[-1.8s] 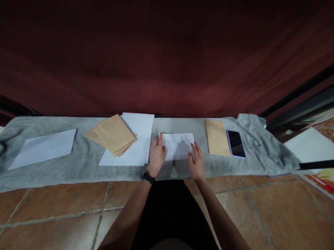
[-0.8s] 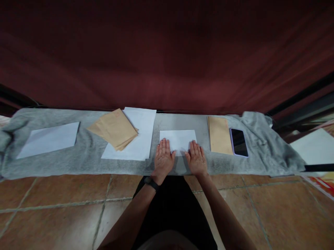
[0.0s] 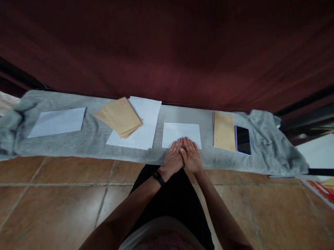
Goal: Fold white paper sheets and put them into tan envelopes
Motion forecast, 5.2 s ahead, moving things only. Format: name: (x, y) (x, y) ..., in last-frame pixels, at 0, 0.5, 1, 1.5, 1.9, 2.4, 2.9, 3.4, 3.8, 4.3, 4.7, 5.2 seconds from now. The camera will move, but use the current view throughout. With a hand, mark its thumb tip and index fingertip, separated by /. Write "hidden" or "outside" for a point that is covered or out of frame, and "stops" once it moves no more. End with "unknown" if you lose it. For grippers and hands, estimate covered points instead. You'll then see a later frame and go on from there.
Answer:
left hand: (183, 154)/(186, 142) (184, 156)/(180, 142) (173, 149)/(168, 137) (180, 143)/(181, 132) (176, 139)/(173, 129) (172, 137)/(168, 128) (179, 135)/(179, 126) (176, 133)/(172, 124) (173, 135)/(168, 125) (178, 149)/(178, 138) (179, 155)/(179, 143) (172, 155)/(171, 144)
right hand: (181, 150)/(182, 140) (188, 151)/(192, 140) (192, 151)/(198, 140) (182, 141)/(183, 132) (186, 141)/(191, 131) (190, 139)/(195, 131) (181, 133)/(182, 126) (186, 133)/(190, 125) (191, 136)/(197, 128) (190, 141)/(194, 132) (187, 154)/(191, 144) (195, 153)/(197, 144)

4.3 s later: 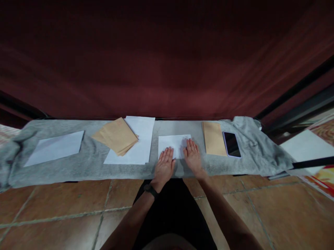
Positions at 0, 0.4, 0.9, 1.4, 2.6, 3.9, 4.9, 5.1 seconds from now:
left hand: (173, 160)/(172, 150) (175, 166)/(173, 154) (168, 166)/(166, 155) (160, 163)/(169, 157) (173, 161)/(170, 150) (172, 147)/(173, 139) (165, 146)/(160, 138) (165, 149)/(160, 140)
right hand: (184, 150)/(186, 142) (183, 163)/(185, 153) (190, 162)/(191, 153) (192, 161)/(190, 154) (182, 158)/(184, 149) (174, 146)/(174, 140) (185, 147)/(190, 139) (187, 147)/(192, 140)

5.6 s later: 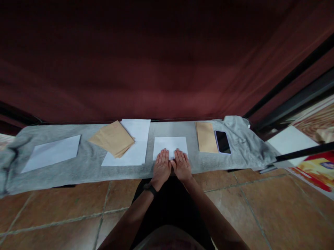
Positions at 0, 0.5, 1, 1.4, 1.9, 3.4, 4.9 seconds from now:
left hand: (168, 162)/(167, 152) (164, 163)/(159, 154) (164, 164)/(159, 155) (169, 166)/(167, 155) (176, 159)/(174, 150) (166, 147)/(164, 139) (161, 157)/(157, 148)
right hand: (172, 161)/(175, 152) (181, 163)/(184, 152) (181, 163)/(184, 153) (175, 166)/(176, 157) (178, 165)/(178, 156) (174, 146)/(177, 138) (185, 151)/(187, 148)

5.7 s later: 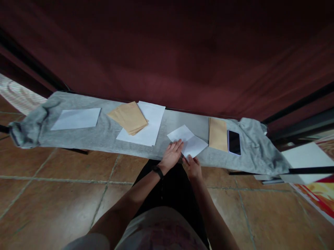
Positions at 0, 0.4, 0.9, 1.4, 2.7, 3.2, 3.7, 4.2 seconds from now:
folded white paper sheet: (187, 142) (181, 145) (181, 141) (181, 138) (182, 135) stops
left hand: (179, 153)/(184, 145) (166, 152)/(178, 147) (168, 148)/(178, 142) (171, 147)/(174, 144) (173, 132)/(171, 133) (173, 132)/(171, 131) (184, 146)/(183, 134) (183, 149)/(180, 136)

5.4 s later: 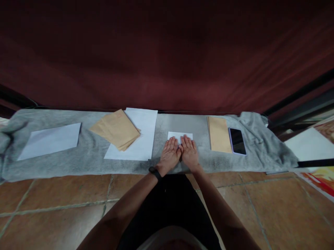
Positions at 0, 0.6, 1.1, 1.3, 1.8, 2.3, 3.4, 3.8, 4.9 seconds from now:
left hand: (178, 151)/(177, 141) (182, 143)/(177, 134) (175, 142)/(170, 133) (175, 142)/(170, 133) (173, 144)/(170, 134) (174, 142)/(169, 133) (182, 149)/(178, 138) (177, 150)/(174, 139) (190, 149)/(187, 140)
right hand: (181, 147)/(181, 138) (184, 146)/(184, 137) (189, 144)/(191, 136) (190, 144)/(193, 136) (176, 144)/(178, 136) (185, 144)/(188, 135) (188, 145)/(190, 136) (186, 147)/(186, 138) (189, 156)/(189, 145)

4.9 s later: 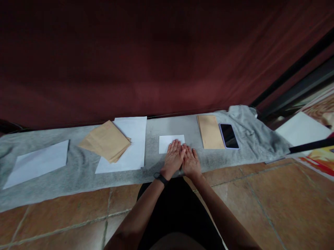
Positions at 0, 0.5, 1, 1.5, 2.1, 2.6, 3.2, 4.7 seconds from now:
left hand: (183, 151)/(179, 142) (174, 146)/(168, 138) (169, 147)/(167, 138) (169, 146)/(164, 138) (163, 147)/(157, 139) (166, 151)/(163, 141) (171, 157)/(172, 146) (170, 147)/(166, 138)
right hand: (182, 158)/(181, 147) (181, 157)/(181, 147) (172, 147)/(171, 139) (177, 146)/(180, 137) (178, 145)/(181, 136) (178, 145)/(181, 136) (172, 155)/(172, 145) (175, 146)/(177, 137)

